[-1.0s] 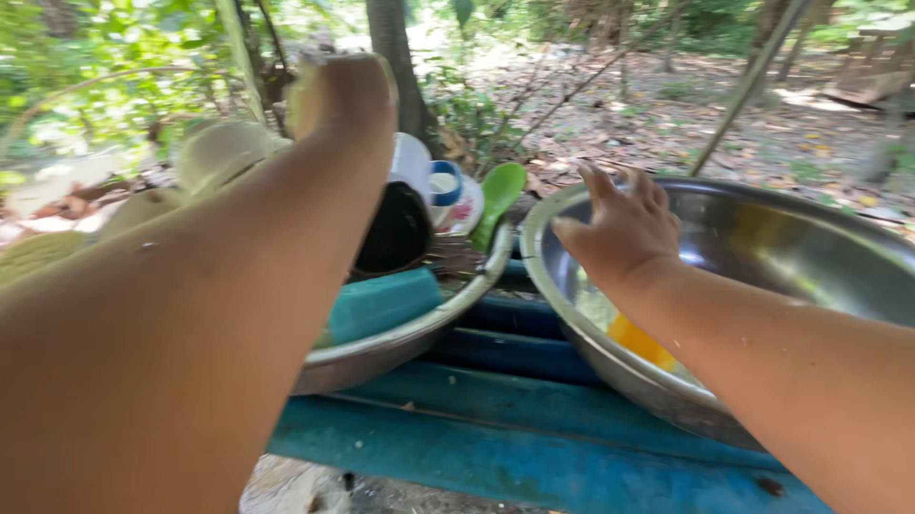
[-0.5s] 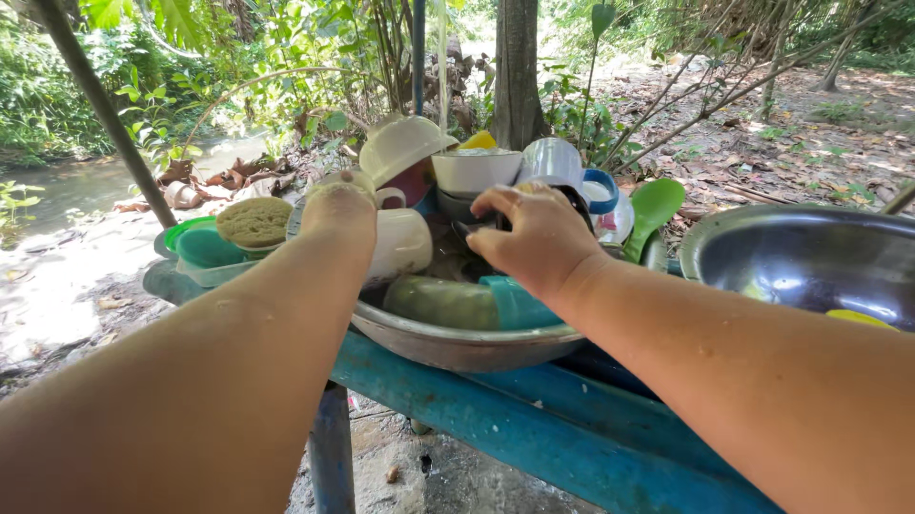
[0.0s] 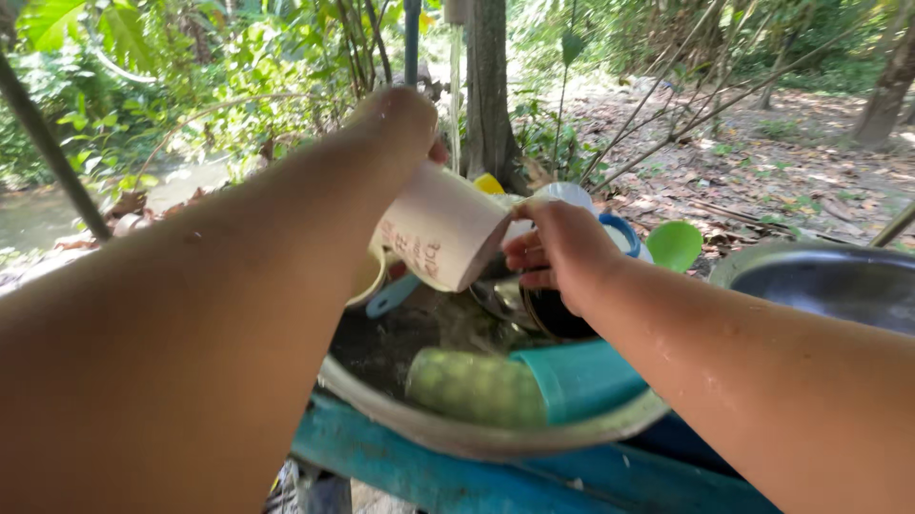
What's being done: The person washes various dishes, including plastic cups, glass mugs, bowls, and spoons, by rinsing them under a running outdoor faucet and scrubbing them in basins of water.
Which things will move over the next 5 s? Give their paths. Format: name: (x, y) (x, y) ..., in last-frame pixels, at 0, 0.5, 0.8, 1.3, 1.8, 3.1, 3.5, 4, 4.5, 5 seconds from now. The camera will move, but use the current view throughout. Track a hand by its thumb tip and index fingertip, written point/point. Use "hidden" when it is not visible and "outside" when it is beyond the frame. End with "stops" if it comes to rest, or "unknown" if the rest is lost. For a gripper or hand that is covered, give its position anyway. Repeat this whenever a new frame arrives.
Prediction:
white ceramic mug with printed text: (440, 226) (478, 118) (500, 129) (505, 139) (514, 117) (506, 132) (514, 153) (533, 142) (513, 151) (639, 146)
left hand: (420, 120)/(425, 118) (437, 52)/(452, 36) (476, 70)/(492, 79) (498, 74)/(507, 103) (484, 61)/(509, 81) (452, 76)/(483, 96) (497, 82)/(502, 108) (499, 78)/(521, 113) (463, 104)/(506, 124) (622, 106)/(632, 117)
right hand: (514, 204)/(505, 221) (578, 129)/(513, 151) (527, 88)/(516, 92) (555, 115)/(499, 131) (556, 74)/(518, 117) (558, 80)/(544, 96) (505, 68)/(512, 97) (518, 88)/(490, 103) (556, 92)/(518, 105) (688, 93)/(648, 122)

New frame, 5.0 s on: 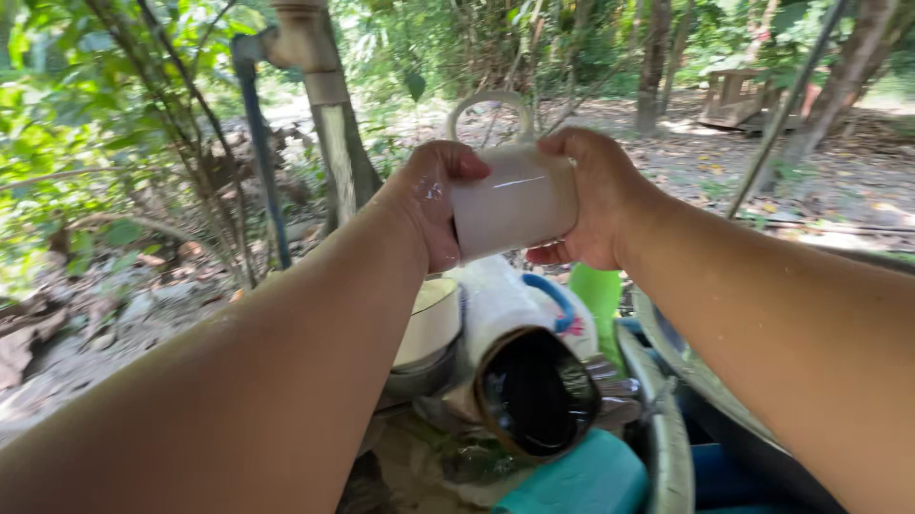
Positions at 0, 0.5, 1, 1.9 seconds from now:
white ceramic mug with printed text: (513, 198) (830, 275) (842, 384) hidden
left hand: (484, 161)/(497, 169) (800, 240)/(767, 243) (821, 404)/(797, 379) (262, 404)/(185, 405)
right hand: (547, 139)/(514, 172) (830, 243)/(877, 210) (807, 362)/(835, 315) (365, 390)/(355, 327)

